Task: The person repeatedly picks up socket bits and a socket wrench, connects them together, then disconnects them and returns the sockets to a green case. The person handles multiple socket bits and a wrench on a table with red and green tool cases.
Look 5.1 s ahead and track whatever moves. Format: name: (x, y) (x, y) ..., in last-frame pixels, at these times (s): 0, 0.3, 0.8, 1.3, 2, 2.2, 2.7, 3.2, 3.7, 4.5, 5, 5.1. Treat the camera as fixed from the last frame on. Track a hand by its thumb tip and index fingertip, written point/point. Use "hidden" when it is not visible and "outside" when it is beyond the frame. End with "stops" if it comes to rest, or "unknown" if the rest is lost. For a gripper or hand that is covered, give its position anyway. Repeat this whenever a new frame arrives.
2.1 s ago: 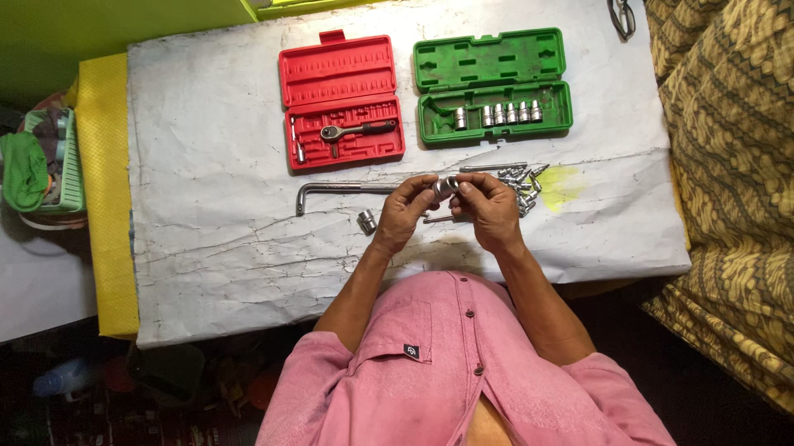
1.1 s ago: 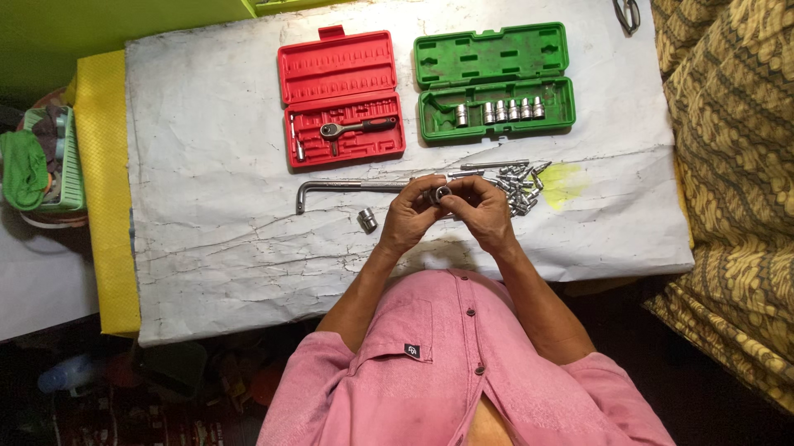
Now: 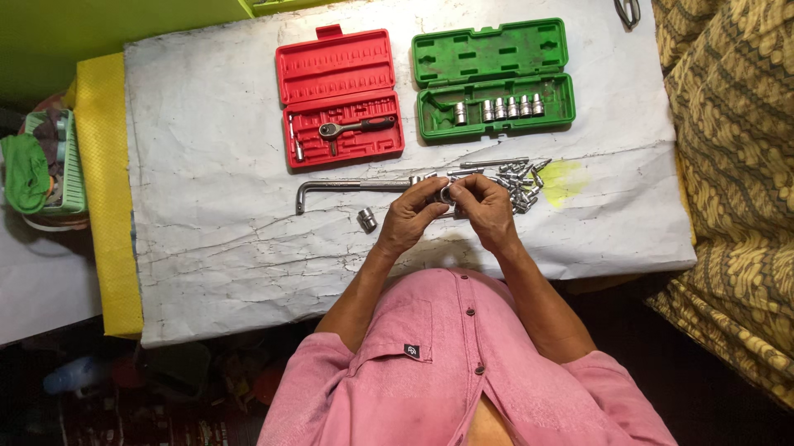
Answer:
left hand: (444, 209)/(445, 182) (445, 210)/(448, 186) (443, 207)/(444, 182) (445, 212)/(444, 183) (442, 207)/(438, 182) (447, 209)/(442, 182) (443, 205)/(435, 180) (438, 205)/(433, 182) (441, 208)/(437, 185) (444, 210)/(443, 190) (429, 202)/(430, 182) (429, 199)/(432, 180)
right hand: (454, 188)/(451, 191) (451, 193)/(451, 191) (450, 194)/(450, 188) (452, 186)/(449, 190) (457, 184)/(447, 186) (452, 188)/(443, 191) (460, 183)/(452, 187) (452, 188)/(452, 179) (453, 191)/(454, 179) (465, 184)/(458, 185) (501, 161)/(460, 178) (481, 170)/(461, 179)

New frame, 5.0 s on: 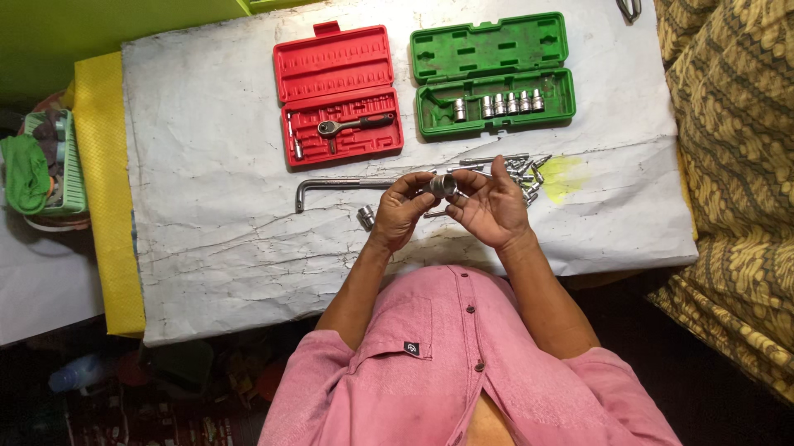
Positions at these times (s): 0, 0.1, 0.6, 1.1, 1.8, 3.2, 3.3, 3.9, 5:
right hand: (502, 157)/(460, 175) (481, 166)/(461, 175) (460, 179)/(457, 183) (444, 196)/(443, 180) (453, 190)/(445, 177) (449, 192)/(448, 182) (449, 192)/(448, 178) (454, 192)/(450, 182) (451, 191)/(446, 185)

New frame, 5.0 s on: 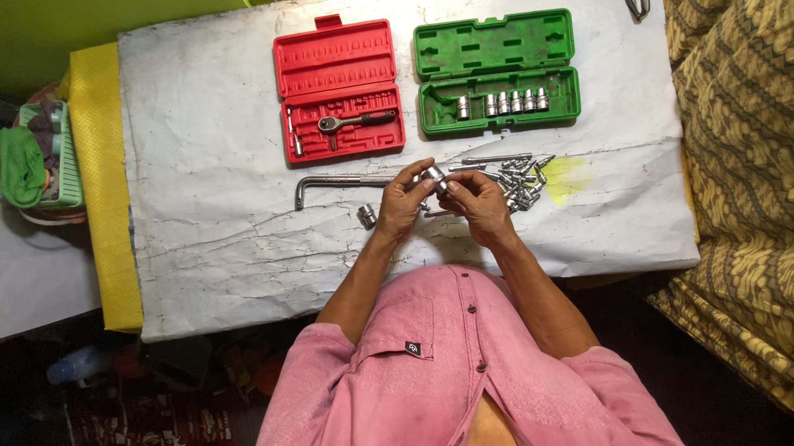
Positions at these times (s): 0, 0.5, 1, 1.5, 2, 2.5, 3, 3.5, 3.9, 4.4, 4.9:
large chrome socket: (435, 178) (455, 153) (460, 125) (457, 119) (456, 124) (451, 116) (443, 109) stops
left hand: (432, 182)/(431, 160) (438, 167)/(441, 155) (444, 150)/(445, 134) (444, 149)/(447, 132) (442, 157)/(450, 139) (440, 142)/(446, 125) (435, 152)/(440, 135) (400, 177)/(406, 166) (370, 199)/(374, 186) (380, 212)/(377, 194) (386, 204)/(386, 189)
right hand: (453, 185)/(448, 179) (459, 169)/(460, 152) (462, 157)/(462, 138) (462, 155)/(462, 136) (463, 160)/(463, 142) (459, 155)/(458, 137) (459, 157)/(459, 141) (437, 181)/(433, 170) (417, 202)/(409, 197) (401, 211)/(396, 201) (402, 205)/(396, 194)

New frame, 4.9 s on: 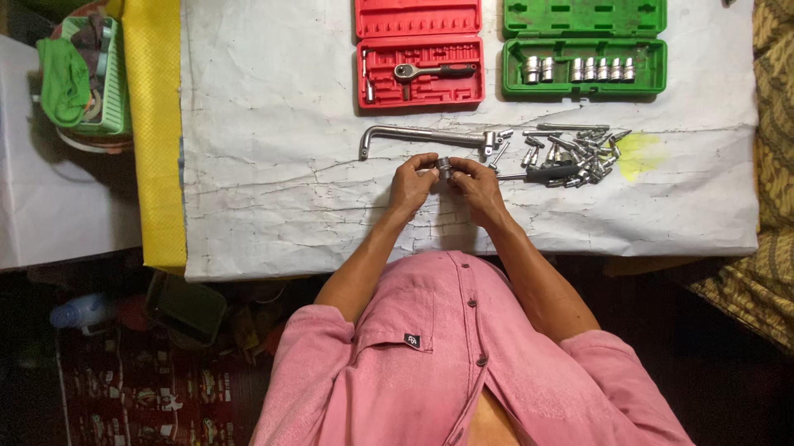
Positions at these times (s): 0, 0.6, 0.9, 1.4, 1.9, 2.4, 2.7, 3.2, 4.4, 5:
chrome socket: (443, 167) (474, 152) (503, 138) (550, 133) (559, 138) (544, 145) (537, 148) (535, 142) (536, 119) (543, 127)
left hand: (436, 172)/(436, 156) (466, 160)/(465, 139) (494, 157)/(480, 118) (521, 154)/(520, 114) (526, 155)/(530, 131) (521, 161)/(523, 138) (520, 162)/(522, 141) (522, 159)/(523, 138) (518, 134)/(513, 110) (508, 128)/(512, 121)
right hand: (454, 174)/(447, 162) (480, 160)/(477, 153) (508, 144)/(500, 138) (529, 138)/(523, 136) (533, 140)/(528, 141) (528, 143)/(522, 145) (524, 147)/(519, 148) (532, 137)/(522, 141) (537, 127)/(527, 123) (540, 125)/(530, 122)

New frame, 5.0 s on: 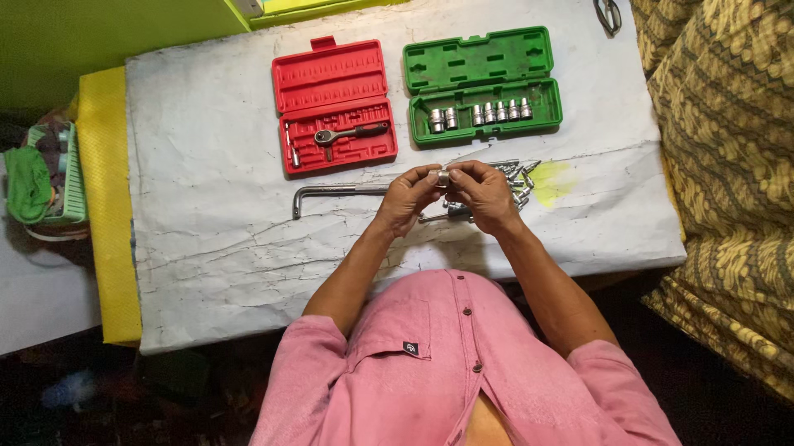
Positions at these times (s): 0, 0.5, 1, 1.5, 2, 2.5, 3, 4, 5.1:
left hand: (432, 176)/(439, 169) (428, 166)/(442, 180) (432, 169)/(445, 174) (428, 175)/(435, 173) (432, 185)/(431, 167) (432, 185)/(434, 166) (432, 179)/(427, 159) (445, 193)/(426, 153) (446, 198)/(446, 182)
right hand: (456, 171)/(449, 170) (450, 176)/(446, 169) (445, 187)/(444, 177) (447, 182)/(447, 175) (454, 179)/(450, 173) (461, 178)/(455, 172) (456, 183)/(454, 173) (456, 180)/(453, 171) (463, 175)/(461, 175)

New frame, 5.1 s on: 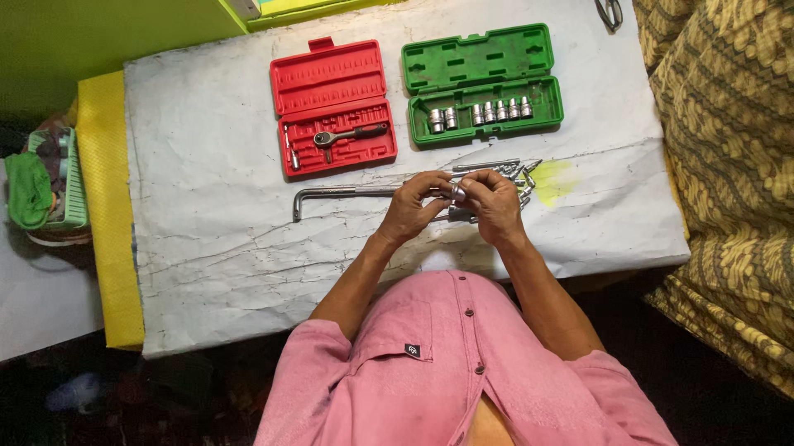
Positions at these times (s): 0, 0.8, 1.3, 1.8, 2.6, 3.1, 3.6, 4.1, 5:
left hand: (450, 202)/(450, 186) (449, 200)/(450, 175) (450, 196)/(444, 176) (443, 191)/(443, 174) (444, 195)/(445, 176) (445, 201)/(448, 183) (445, 203)/(449, 181) (447, 200)/(448, 181) (438, 183)/(435, 166)
right hand: (467, 179)/(465, 179) (460, 181)/(454, 178) (463, 180)/(457, 178) (460, 185)/(458, 174) (461, 186)/(462, 179) (463, 185)/(462, 183) (462, 185)/(461, 179) (460, 184)/(457, 181) (455, 193)/(457, 178)

